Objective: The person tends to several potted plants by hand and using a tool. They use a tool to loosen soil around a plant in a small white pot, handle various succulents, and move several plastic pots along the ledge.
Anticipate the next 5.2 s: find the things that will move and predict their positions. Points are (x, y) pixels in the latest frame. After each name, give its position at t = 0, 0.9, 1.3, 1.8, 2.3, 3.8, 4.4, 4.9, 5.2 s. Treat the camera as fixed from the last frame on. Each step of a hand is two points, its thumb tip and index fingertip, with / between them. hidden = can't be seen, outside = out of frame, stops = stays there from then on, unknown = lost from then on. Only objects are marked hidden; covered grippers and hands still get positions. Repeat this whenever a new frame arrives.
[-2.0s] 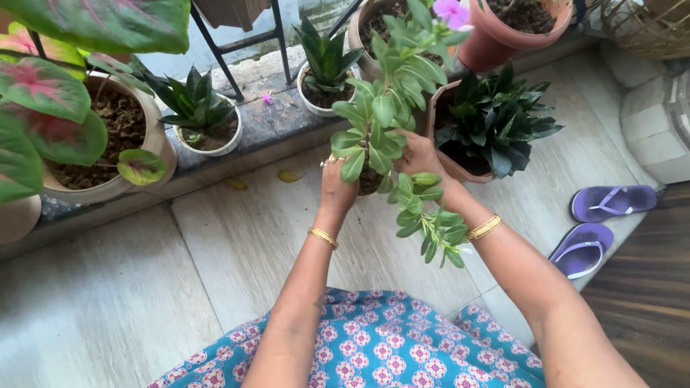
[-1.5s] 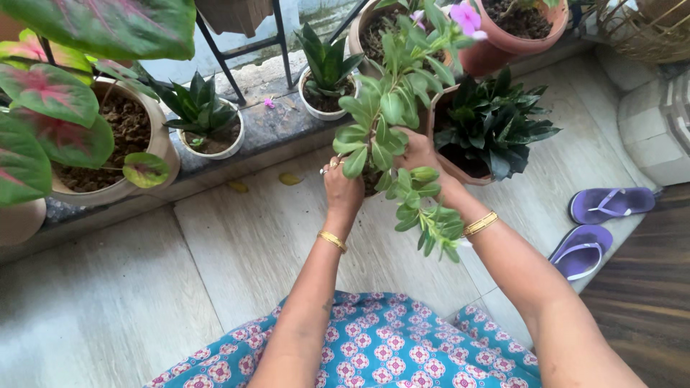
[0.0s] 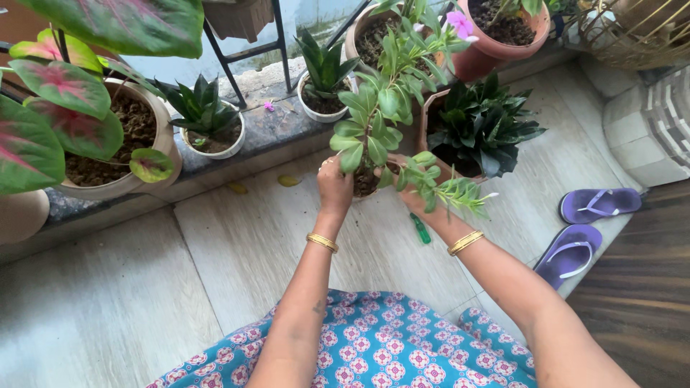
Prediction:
green-handled screwdriver: (416, 222) (412, 210) (419, 225) (422, 195) (399, 189) (406, 172) (403, 177) (401, 177) (406, 167)
left hand: (349, 163)/(350, 153) (335, 163)/(330, 158) (335, 161)/(334, 153) (340, 174)/(333, 152) stops
right hand: (379, 172)/(379, 156) (412, 226)/(415, 208) (418, 232)/(421, 218) (428, 206)/(426, 191) (400, 193)/(403, 185) (409, 182)/(411, 174) (403, 185)/(409, 181) (402, 184)/(406, 179) (409, 176)/(412, 167)

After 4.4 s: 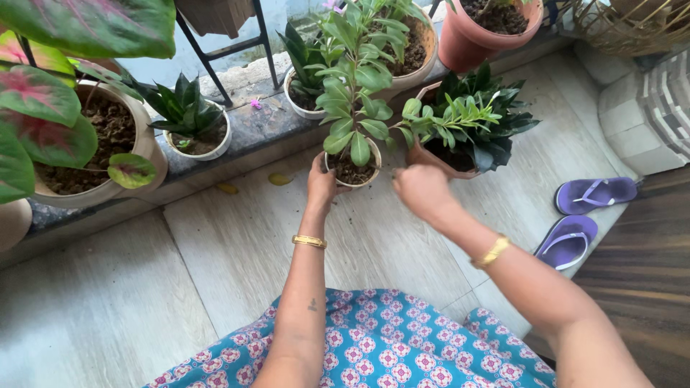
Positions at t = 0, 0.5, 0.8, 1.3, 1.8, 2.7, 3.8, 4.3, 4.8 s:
green-handled screwdriver: (395, 175) (393, 175) (397, 165) (385, 185) (394, 177) (387, 181) (395, 170) (378, 174) (392, 177)
right hand: (395, 182)/(401, 178) (394, 182)/(398, 176) (400, 174)/(403, 164) (387, 191)/(390, 186) (396, 182)/(402, 179) (387, 190)/(393, 185) (397, 175)/(400, 163) (380, 182)/(381, 172) (395, 180)/(397, 171)

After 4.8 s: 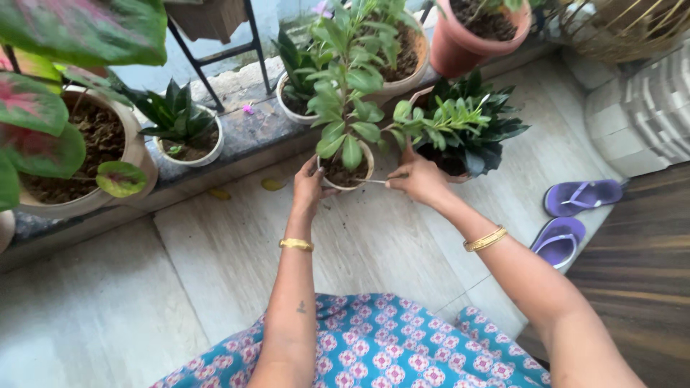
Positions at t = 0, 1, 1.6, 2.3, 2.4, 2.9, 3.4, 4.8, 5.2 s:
green-handled screwdriver: (386, 183) (397, 174) (391, 182) (381, 185) (378, 189) (378, 186) (370, 187) (383, 178) (389, 174)
right hand: (389, 186)/(391, 177) (401, 183)/(405, 172) (390, 188)/(395, 177) (383, 193)/(385, 181) (381, 199)/(384, 189) (380, 194)/(382, 182) (368, 196)/(373, 187) (385, 188)/(389, 178) (392, 185)/(395, 174)

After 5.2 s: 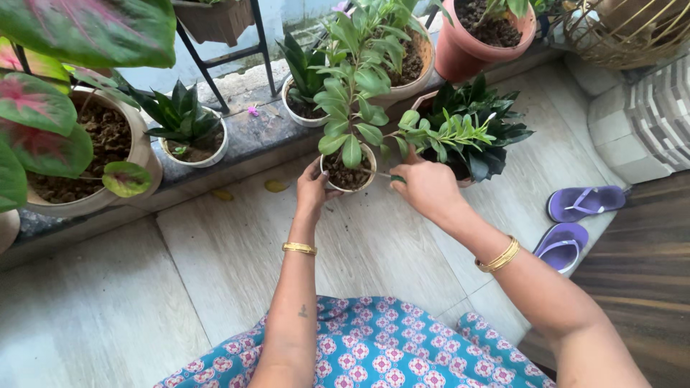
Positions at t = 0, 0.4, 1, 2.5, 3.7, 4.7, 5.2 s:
green-handled screwdriver: (390, 177) (389, 182) (384, 186) (373, 195) (370, 199) (368, 189) (361, 203)
right hand: (394, 188)/(396, 177) (392, 191)/(393, 181) (386, 194)/(389, 183) (374, 200)/(380, 192) (375, 211)/(374, 198) (375, 204)/(376, 193) (364, 218)/(363, 203)

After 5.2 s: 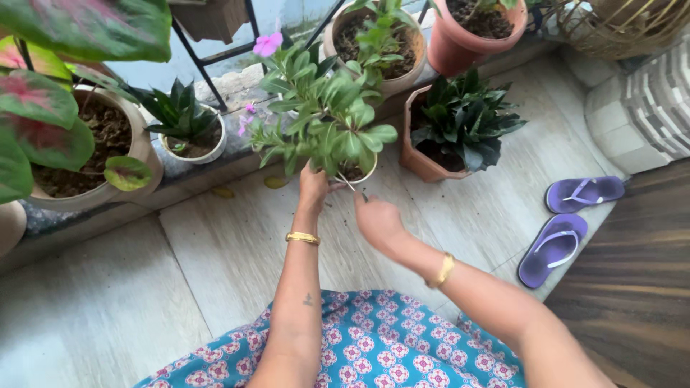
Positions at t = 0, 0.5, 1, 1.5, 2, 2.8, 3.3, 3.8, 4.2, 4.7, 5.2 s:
green-handled screwdriver: (359, 194) (366, 190) (375, 192) (371, 192) (359, 179) (358, 182) (356, 190) (351, 176) (364, 177) (353, 187) (353, 177)
left hand: (329, 163)/(330, 150) (329, 167)/(328, 154) (329, 160)/(328, 152) (328, 164)/(326, 152) (329, 161)/(322, 147) (326, 156)/(326, 149) (319, 155)/(318, 147) (321, 154)/(324, 147) (324, 152)/(329, 147) (316, 148)/(326, 151) (317, 148)/(328, 146)
right hand: (362, 209)/(361, 194) (377, 201)/(375, 199) (376, 195)/(376, 190) (375, 202)/(377, 190) (367, 189)/(367, 187) (358, 190)/(363, 188) (355, 193)/(355, 185) (353, 189)/(354, 183) (365, 189)/(370, 190) (351, 190)/(352, 181) (361, 184)/(363, 186)

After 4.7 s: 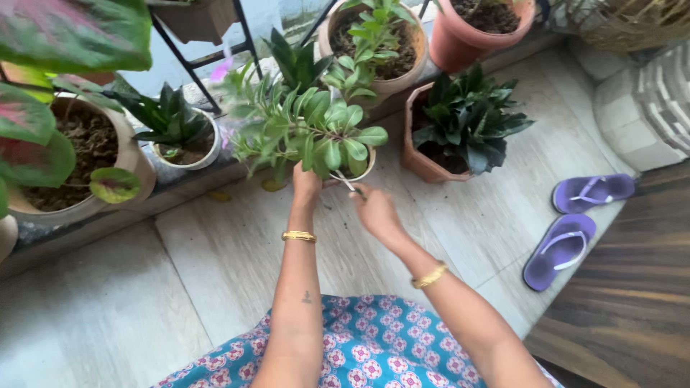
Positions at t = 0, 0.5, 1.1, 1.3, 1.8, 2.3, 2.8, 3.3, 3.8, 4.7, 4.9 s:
green-handled screwdriver: (354, 190) (354, 180) (368, 185) (352, 183) (355, 178) (356, 183) (356, 182) (358, 179) (362, 183) (358, 181) (376, 177)
right hand: (352, 193)/(353, 183) (362, 187)/(364, 189) (366, 193)/(369, 180) (355, 194)/(365, 196) (358, 188)/(365, 191) (365, 192)/(367, 195) (363, 190)/(364, 190) (364, 190)/(365, 192) (366, 191)/(367, 189) (361, 189)/(366, 188) (375, 185)/(374, 174)

